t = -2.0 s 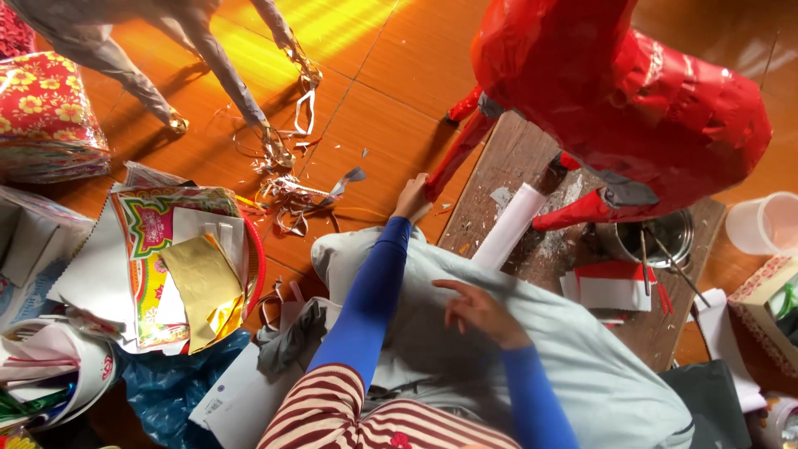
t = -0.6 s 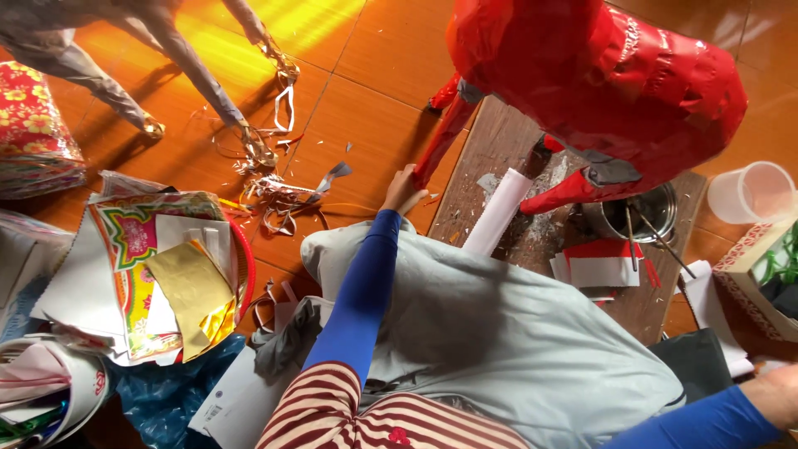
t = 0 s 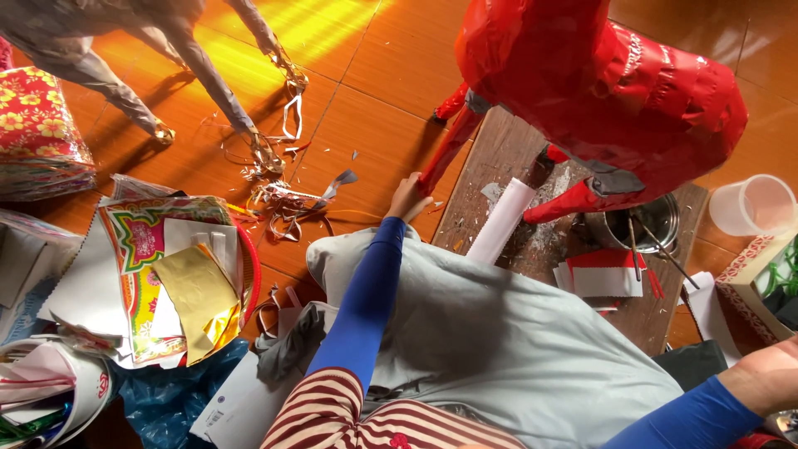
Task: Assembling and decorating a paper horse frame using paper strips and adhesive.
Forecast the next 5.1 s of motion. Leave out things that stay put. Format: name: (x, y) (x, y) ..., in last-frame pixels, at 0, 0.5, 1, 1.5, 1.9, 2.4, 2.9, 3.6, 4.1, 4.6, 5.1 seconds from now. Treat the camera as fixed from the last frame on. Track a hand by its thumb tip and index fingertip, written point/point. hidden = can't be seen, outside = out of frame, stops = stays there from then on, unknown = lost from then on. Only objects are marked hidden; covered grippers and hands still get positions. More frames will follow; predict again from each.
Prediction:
red paper horse: (598, 97) (595, 103) (598, 109) (594, 118) (595, 144) (590, 110) (592, 108) (588, 115) (597, 114) (597, 116) (593, 106)
left hand: (433, 197)/(424, 174) (433, 201)/(425, 178) (433, 202)/(425, 179) (432, 199)/(427, 178) (434, 199)/(427, 177) (434, 199)/(423, 177) (433, 202)/(423, 179) (428, 199)/(420, 183) (427, 201)/(412, 170) (419, 195)/(409, 181) (424, 194)/(415, 188)

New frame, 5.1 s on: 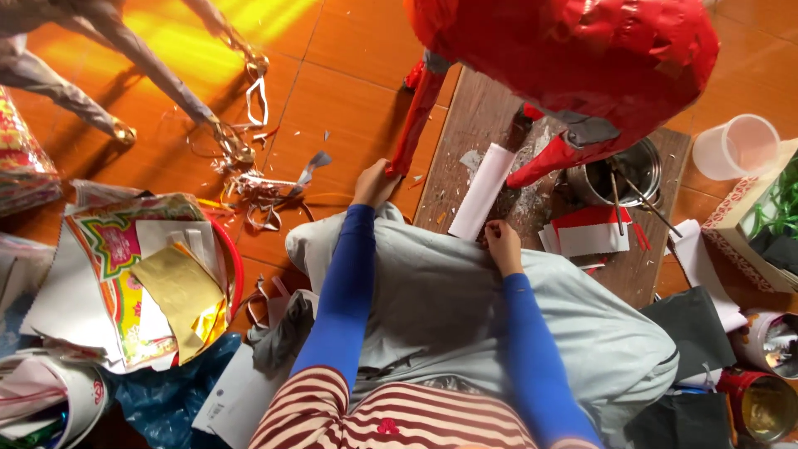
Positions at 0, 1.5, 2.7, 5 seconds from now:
red paper horse: (561, 60) (576, 76) (576, 76) hidden
left hand: (401, 172)/(392, 167) (381, 139)/(385, 150) (380, 135)/(383, 132) (448, 185)/(442, 188)
right hand: (486, 226)/(487, 224) (487, 203)/(482, 216) (473, 189)/(473, 169) unknown

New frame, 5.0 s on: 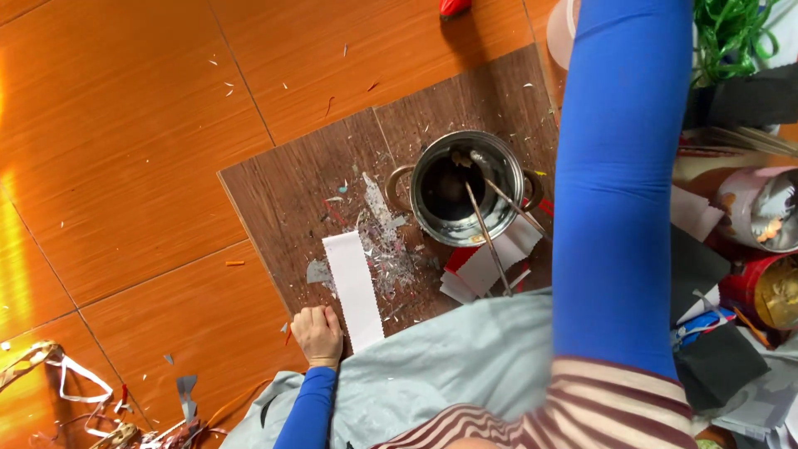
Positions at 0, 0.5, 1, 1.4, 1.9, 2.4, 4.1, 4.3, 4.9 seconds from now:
bamboo horse frame with grey paper: (25, 368) (25, 368) (25, 368) (25, 368) (25, 368) (25, 368) outside (38, 426) (71, 332)
left hand: (330, 306)/(327, 312) (332, 299)/(328, 307) (332, 321)/(327, 321) (267, 431)/(264, 431) outside (255, 439)/(259, 435) outside outside outside

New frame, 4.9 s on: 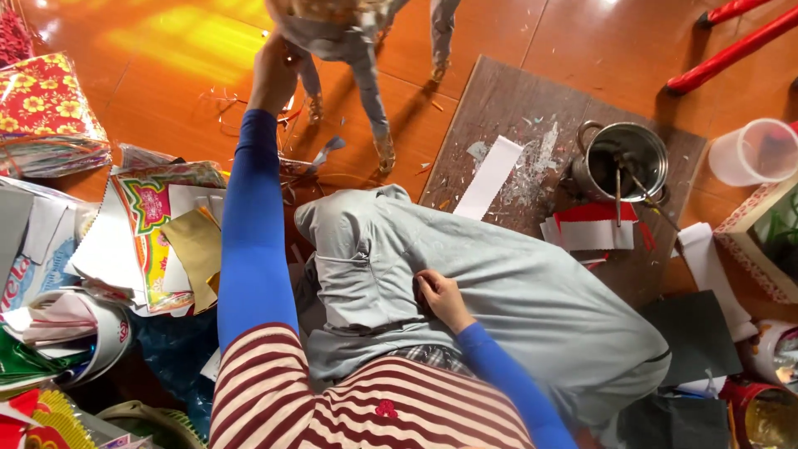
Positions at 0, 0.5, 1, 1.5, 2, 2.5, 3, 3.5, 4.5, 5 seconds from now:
bamboo horse frame with grey paper: (349, 25) outside (393, 24) (497, 60) (514, 55) (514, 55) (515, 54) (523, 54) (510, 51) (502, 52)
wooden glue brush: (617, 197) (617, 197) (617, 197) (617, 197) (617, 197) (617, 197) (628, 201) (602, 208) hidden hidden
left hand: (300, 58)/(300, 39) (378, 102)/(343, 71) (372, 56)/(354, 32) (407, 96)/(406, 83) (372, 145)/(374, 143) (381, 149)/(384, 147) (399, 167)/(398, 152) (413, 171)/(405, 156) (408, 164)/(404, 147) (407, 164)/(403, 149)
right hand: (419, 280)/(416, 278) (417, 277)/(414, 277) (420, 278)/(417, 277) (426, 287)/(424, 282) (440, 414)/(417, 403) (481, 432)/(463, 422) (603, 224)/(626, 209) (607, 237)/(608, 229) (618, 210)/(622, 188) (624, 218)/(625, 197)

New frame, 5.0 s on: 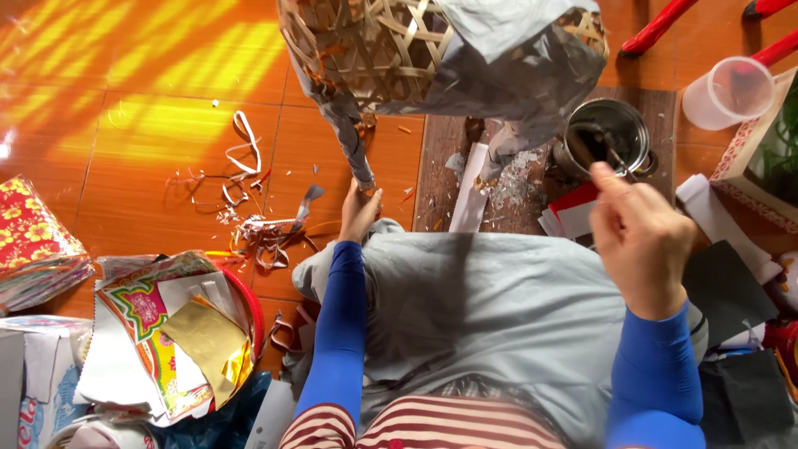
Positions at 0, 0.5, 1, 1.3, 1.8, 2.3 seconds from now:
bamboo horse frame with grey paper: (436, 60) (428, 79) (421, 49) (436, 48) (440, 104) (478, 60)
right hand: (603, 194)/(596, 174) (645, 203)/(645, 194) (523, 65)/(542, 13) (462, 92)/(492, 33) (552, 161)/(551, 155) (483, 186)/(491, 175)

